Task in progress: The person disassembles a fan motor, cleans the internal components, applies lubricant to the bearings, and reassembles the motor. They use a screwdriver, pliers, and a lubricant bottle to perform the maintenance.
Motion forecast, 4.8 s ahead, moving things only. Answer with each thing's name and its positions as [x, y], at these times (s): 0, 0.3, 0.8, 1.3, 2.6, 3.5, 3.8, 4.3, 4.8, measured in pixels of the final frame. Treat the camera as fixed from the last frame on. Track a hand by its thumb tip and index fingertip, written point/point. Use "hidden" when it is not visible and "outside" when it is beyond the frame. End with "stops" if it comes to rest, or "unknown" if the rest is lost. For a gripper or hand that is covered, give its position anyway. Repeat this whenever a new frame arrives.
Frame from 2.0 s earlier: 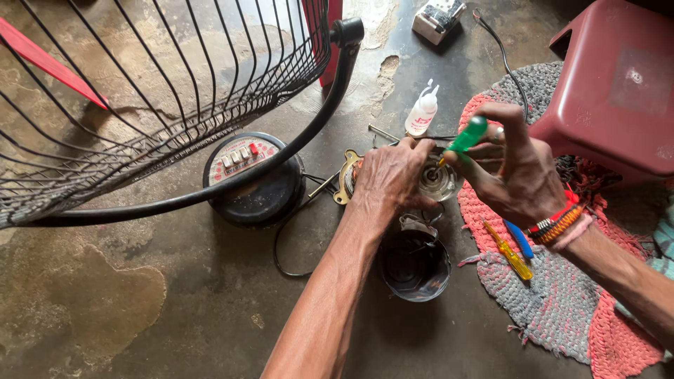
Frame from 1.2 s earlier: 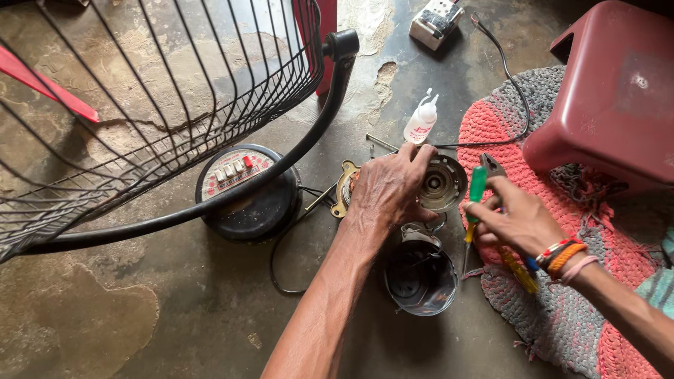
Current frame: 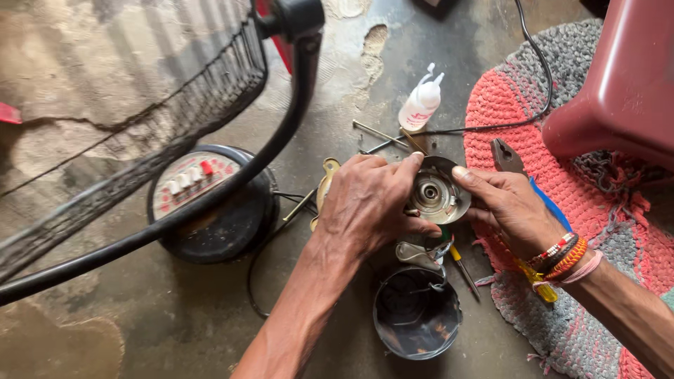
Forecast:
round metal motor end cover: [436, 191] [434, 190] [437, 193] [442, 192] [444, 190] [445, 194] [446, 188] [407, 199] [409, 198]
fan motor body with copper windings: [329, 189] [329, 189] [329, 189] [329, 189] [329, 189] [329, 189] [329, 189] [352, 187] [351, 194]
left hand: [430, 243]/[414, 157] [434, 242]/[410, 169] [440, 241]/[409, 175] [434, 244]/[410, 172] [431, 244]/[409, 161] [429, 245]/[411, 159] [426, 239]/[420, 139] [395, 244]/[386, 166] [383, 248]/[382, 164]
right hand: [463, 174]/[441, 181] [458, 171]/[437, 186] [460, 173]/[441, 188] [472, 173]/[453, 177] [479, 175]/[463, 169] [475, 184]/[466, 174] [486, 178]/[466, 166] [442, 222]/[435, 188] [415, 245]/[421, 163]

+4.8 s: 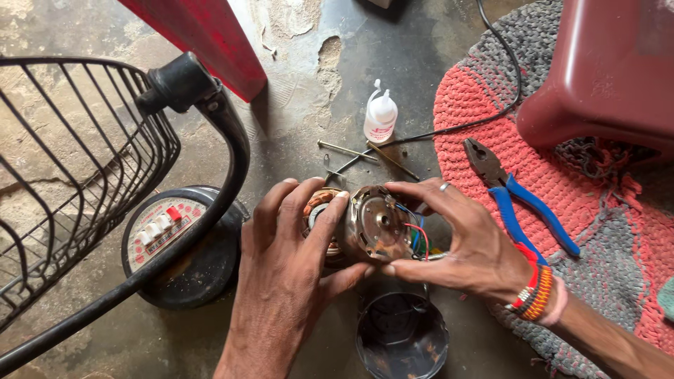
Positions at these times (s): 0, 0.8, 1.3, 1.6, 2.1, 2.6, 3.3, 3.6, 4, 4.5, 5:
round metal motor end cover: [378, 223] [382, 211] [389, 190] stops
fan motor body with copper windings: [324, 221] [304, 222] [289, 222] stops
small white lubricant bottle: [380, 118] [380, 118] [376, 114] [393, 108] [444, 189] [430, 195] [429, 214] [423, 216] [424, 206] [421, 212] [444, 190]
left hand: [360, 278]/[341, 195] [399, 263]/[347, 173] [401, 233]/[362, 149] [401, 233]/[358, 156] [400, 229]/[356, 173] [401, 228]/[356, 172] [402, 227]/[358, 171] [402, 228]/[358, 171] [399, 227]/[358, 171] [399, 226]/[360, 166] [399, 227]/[359, 157]
right hand: [392, 271]/[388, 183] [416, 244]/[396, 191] [380, 140]/[385, 94] [402, 138]/[396, 83] [452, 213]/[432, 159] [430, 219]/[415, 169] [420, 230]/[404, 187] [416, 236]/[398, 189] [419, 229]/[403, 173] [409, 231]/[402, 171] [418, 200]/[456, 164]

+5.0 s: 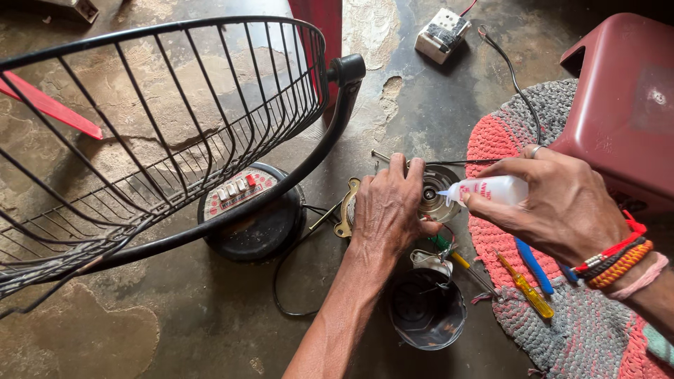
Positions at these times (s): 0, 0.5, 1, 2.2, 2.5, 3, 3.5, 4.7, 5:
round metal motor end cover: [435, 193] [435, 192] [434, 192] [423, 201] stops
fan motor body with copper windings: [350, 208] [350, 208] [350, 208] [375, 211] [378, 213] [376, 218] [371, 213] [363, 220] [358, 215]
small white lubricant bottle: [487, 193] [485, 196] [488, 200] [468, 223] [488, 142] [447, 133] stops
left hand: [434, 230]/[415, 167] [435, 231]/[417, 168] [436, 232]/[418, 168] [391, 248]/[353, 183] [397, 248]/[359, 186] [385, 210]/[375, 198] [397, 253]/[338, 186] [363, 259]/[337, 214] [389, 268]/[394, 252]
right hand: [462, 201]/[492, 182] [464, 209]/[485, 187] [469, 214]/[488, 187] [482, 239]/[472, 215] [474, 166]/[482, 140] [440, 160]/[460, 126] [382, 214]/[378, 198] [417, 250]/[415, 232] [417, 277]/[405, 253]

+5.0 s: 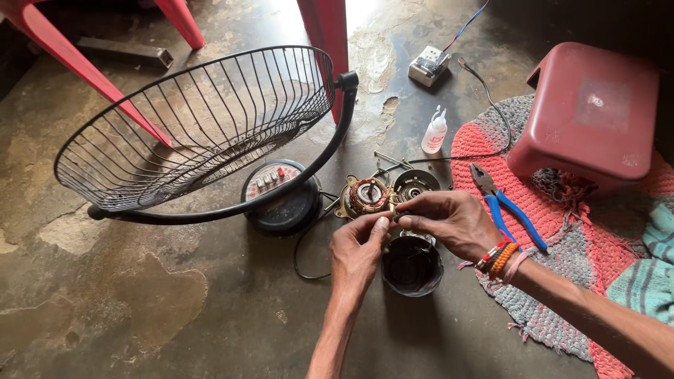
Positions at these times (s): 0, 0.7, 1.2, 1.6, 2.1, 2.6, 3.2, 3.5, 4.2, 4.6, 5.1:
fan motor body with copper windings: [366, 198] [366, 198] [366, 198] [366, 198] [366, 198] [366, 198] [373, 198] [372, 195] [390, 188] [411, 184] [409, 185]
small black motor part: [394, 215] [407, 220] [503, 170] [578, 130] [567, 136] [561, 138] stops
left hand: [385, 219]/[390, 212] [399, 226]/[403, 220] [442, 197]/[443, 188] [559, 124]/[549, 119] [563, 122]/[549, 119] [545, 122]/[534, 118] [387, 224]/[353, 160] [393, 217]/[365, 175] [395, 215]/[371, 183] [399, 196]/[382, 174] [392, 186]/[388, 180]
right hand: [405, 223]/[397, 209] [417, 229]/[408, 208] [530, 147]/[525, 145] [575, 126]/[577, 120] [573, 133]/[577, 127] [576, 136]/[596, 116] [391, 189]/[395, 177] [378, 184]/[380, 175] [417, 176]/[415, 177] [429, 190]/[421, 180] [429, 189]/[423, 183]

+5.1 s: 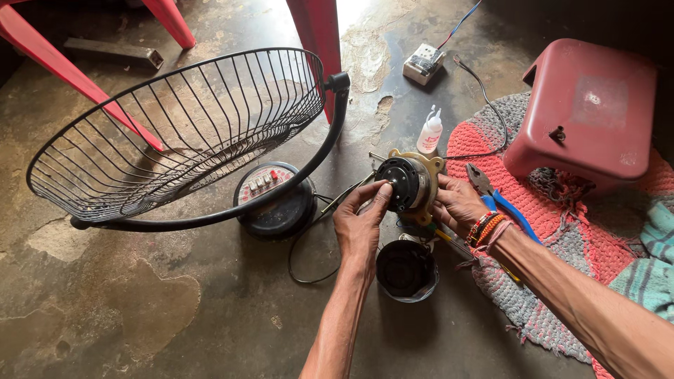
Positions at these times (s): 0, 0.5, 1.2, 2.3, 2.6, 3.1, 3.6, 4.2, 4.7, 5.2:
fan motor body with copper windings: [406, 184] [389, 196] [382, 206] [376, 206] [375, 199] [376, 208] [378, 205] [380, 206] [378, 201] [396, 197]
left hand: [390, 187]/[386, 181] [385, 216]/[353, 180] [395, 231]/[369, 184] [397, 225]/[367, 182] [391, 225]/[366, 178] [391, 224]/[366, 182] [395, 228]/[373, 187] [400, 224]/[379, 191] [397, 223]/[373, 188] [409, 217]/[378, 175]
right hand: [427, 189]/[421, 182] [405, 185]/[411, 183] [413, 243]/[396, 182] [386, 203]/[383, 191] [383, 199]/[388, 188] [382, 207]/[384, 196] [383, 206]/[378, 195] [383, 196]/[380, 188] [381, 196]/[384, 187] [407, 181]/[403, 177]

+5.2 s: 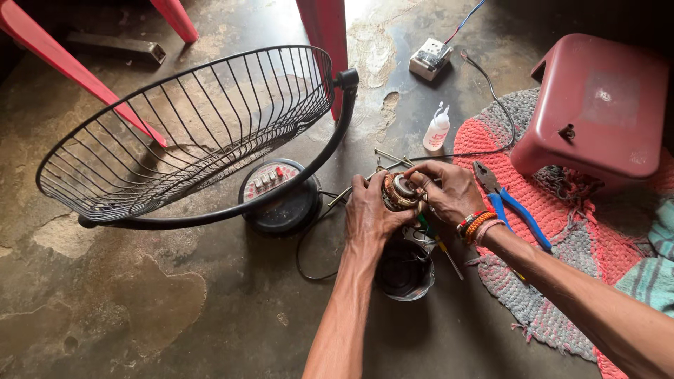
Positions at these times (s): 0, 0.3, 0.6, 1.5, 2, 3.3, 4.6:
fan motor body with copper windings: [401, 192] [401, 191] [398, 193] [395, 195] [396, 194] [388, 199] [398, 203]
blue-handled pliers: [502, 200] [502, 200] [502, 200] [499, 199] [539, 165] [443, 228] [463, 227]
left hand: [415, 212]/[384, 170] [415, 212]/[386, 173] [413, 216]/[383, 174] [413, 214]/[381, 179] [414, 215]/[390, 177] [399, 220]/[387, 178] [406, 227]/[398, 180]
right hand: [414, 176]/[410, 172] [412, 178]/[406, 174] [427, 166]/[418, 169] [490, 238]/[523, 200] [526, 179]/[526, 179] [409, 209]/[404, 225] [423, 221]/[426, 237]

